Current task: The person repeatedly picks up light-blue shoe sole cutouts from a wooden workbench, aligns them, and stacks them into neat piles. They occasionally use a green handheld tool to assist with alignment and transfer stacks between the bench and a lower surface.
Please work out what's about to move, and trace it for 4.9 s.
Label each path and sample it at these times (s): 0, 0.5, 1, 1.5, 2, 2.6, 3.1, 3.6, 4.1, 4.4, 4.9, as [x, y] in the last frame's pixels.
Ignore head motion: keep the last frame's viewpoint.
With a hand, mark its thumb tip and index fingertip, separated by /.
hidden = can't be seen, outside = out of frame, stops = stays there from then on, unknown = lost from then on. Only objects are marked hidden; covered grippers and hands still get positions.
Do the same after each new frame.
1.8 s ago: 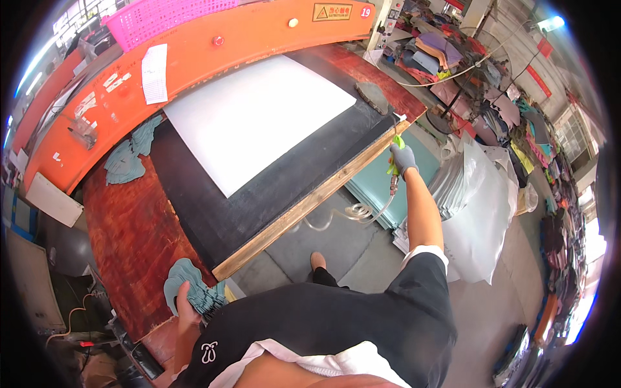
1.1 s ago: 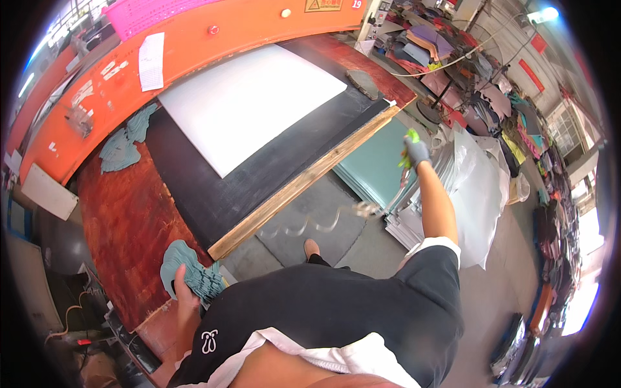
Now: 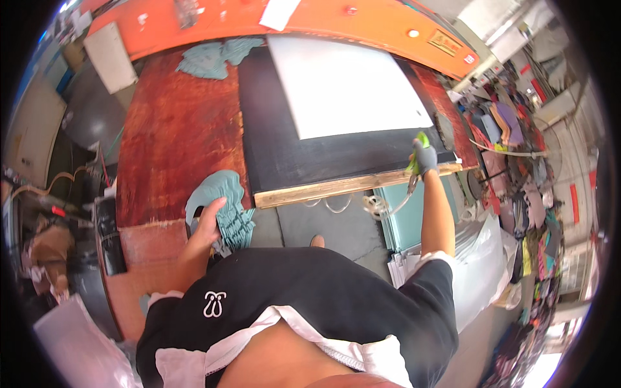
green air blow gun: [420, 147] [295, 207] [248, 111] [269, 125] [248, 146] stops
stack of light-blue shoe cutouts: [224, 207] [183, 241] [160, 317] [165, 321] [142, 281] [149, 283] [157, 285] [172, 292] [175, 288] [171, 299] [185, 308]
left hand: [221, 199]/[232, 197] [166, 236]/[189, 221] [144, 319]/[147, 295] [145, 326]/[148, 308] [121, 275]/[125, 267] [123, 274]/[133, 264] [133, 273]/[150, 267] [166, 307]/[164, 287] [170, 310]/[175, 285] [167, 310]/[165, 295] [193, 316]/[179, 313]
right hand: [409, 142]/[407, 147] [289, 219]/[290, 202] [244, 103]/[235, 113] [258, 113]/[277, 107] [173, 258]/[146, 218] [165, 278]/[143, 253] [169, 278]/[162, 267] [179, 281]/[181, 281] [180, 284]/[175, 279] [171, 293]/[171, 288] [167, 290]/[178, 299]

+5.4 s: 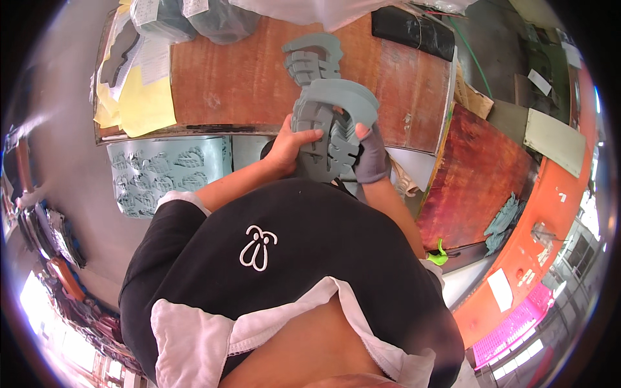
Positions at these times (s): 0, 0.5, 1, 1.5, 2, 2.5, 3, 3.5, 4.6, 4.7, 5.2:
stack of light-blue shoe cutouts: [332, 126] [332, 124] [359, 101] [387, 93] [392, 105] [393, 102] [381, 112] [379, 113] [358, 90] [350, 62] [330, 62]
left hand: [321, 131]/[314, 112] [323, 127]/[309, 107] [349, 108]/[342, 96] [357, 101]/[389, 76] [356, 103]/[388, 88] [355, 95]/[391, 85] [368, 117]/[365, 94] [368, 117]/[352, 103] [343, 65]/[345, 50] [334, 28]/[340, 13] [325, 38]/[324, 31]
right hand: [362, 125]/[352, 105] [359, 117]/[360, 100] [375, 96]/[382, 88] [365, 108]/[385, 90] [369, 122]/[391, 110] [365, 117]/[391, 103] [369, 117]/[384, 107] [373, 115]/[381, 105] [355, 117]/[345, 104] [346, 85]/[335, 72] [329, 75]/[327, 73]

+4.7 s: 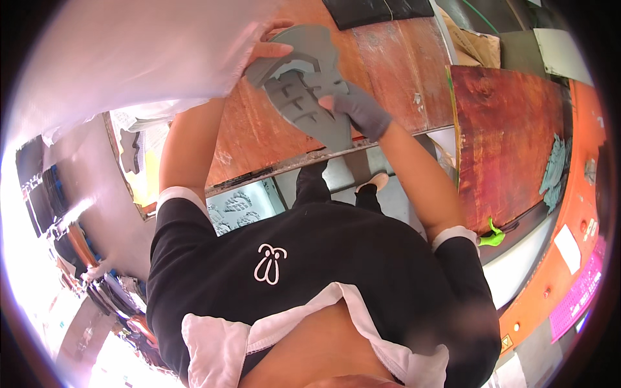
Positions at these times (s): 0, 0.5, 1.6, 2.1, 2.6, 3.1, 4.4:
stack of light-blue shoe cutouts: [304, 87] [301, 86] [298, 93] [294, 90] [294, 86] [346, 114] hidden
stack of light-blue shoe cutouts: [553, 165] [553, 165] [553, 165] [553, 165] [553, 165] [553, 165] [539, 169]
left hand: [286, 51]/[289, 30] [294, 58]/[293, 49] [260, 76]/[261, 75] [277, 97]/[279, 95] [286, 100]/[287, 97] [464, 116]/[474, 91] [522, 173]/[530, 171]
right hand: [325, 102]/[315, 91] [314, 94]/[315, 90] [308, 58]/[318, 55] [333, 75]/[326, 75] [314, 96]/[319, 98] [505, 201]/[502, 187] [520, 182]/[508, 186]

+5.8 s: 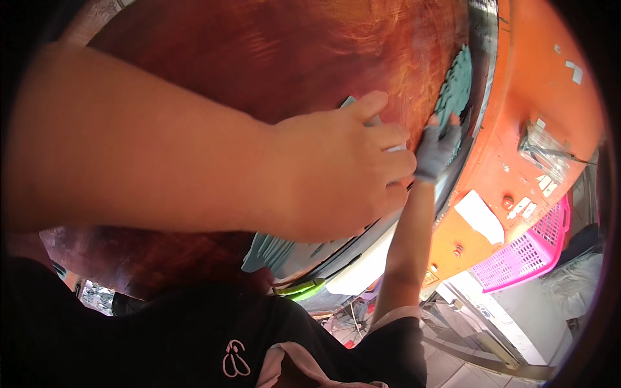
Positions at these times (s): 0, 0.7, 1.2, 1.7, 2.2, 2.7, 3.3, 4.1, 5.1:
stack of light-blue shoe cutouts: [453, 92] [419, 104] [404, 97] [420, 289] [295, 239] [283, 259] [305, 313] [308, 295] [293, 300]
left hand: [358, 220]/[381, 193] [350, 175]/[381, 137] [286, 222]/[308, 184] [300, 185]/[305, 142] [371, 192]/[349, 139] [322, 236]/[328, 175] [240, 294]/[324, 244] [330, 264]/[354, 201] [303, 225]/[329, 231]
right hand: [429, 120]/[450, 116] [421, 110]/[410, 125] [423, 100]/[415, 95] [443, 285]/[440, 247] [299, 262]/[316, 236] [274, 268]/[284, 225] [283, 288]/[344, 285] [278, 267]/[361, 265] [271, 275]/[353, 275]

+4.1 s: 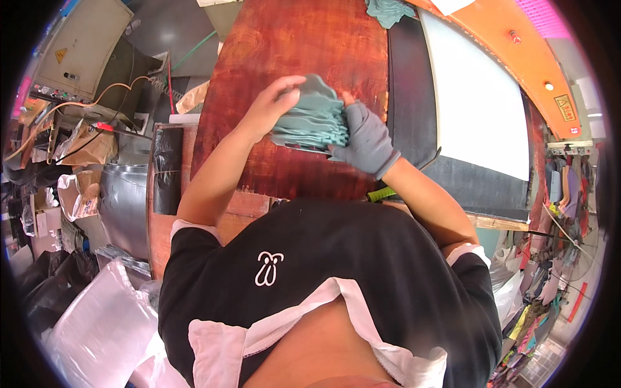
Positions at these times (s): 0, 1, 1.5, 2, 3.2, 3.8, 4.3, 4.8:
left hand: [297, 96]/[299, 77] [285, 100]/[302, 94] [291, 169]/[279, 104] [296, 131]/[286, 108] [277, 119]/[284, 103] [292, 113]/[292, 100] [300, 138]/[299, 131] [299, 118]/[297, 99]

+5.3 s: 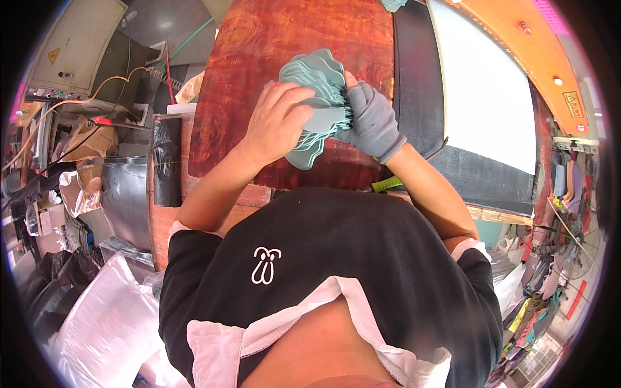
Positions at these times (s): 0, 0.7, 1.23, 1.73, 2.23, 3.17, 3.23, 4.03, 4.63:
left hand: [296, 117]/[306, 110] [264, 93]/[266, 72] [291, 79]/[284, 78] [295, 104]/[306, 91] [291, 80]/[289, 67] [288, 74]/[304, 72] [283, 84]/[300, 79] [294, 116]/[298, 61] [306, 133]/[309, 74]
right hand: [336, 131]/[348, 73] [331, 129]/[345, 72] [332, 129]/[351, 88] [337, 131]/[348, 86] [338, 130]/[347, 82] [336, 132]/[353, 78] [334, 131]/[353, 75] [336, 128]/[349, 77] [331, 137]/[341, 77]

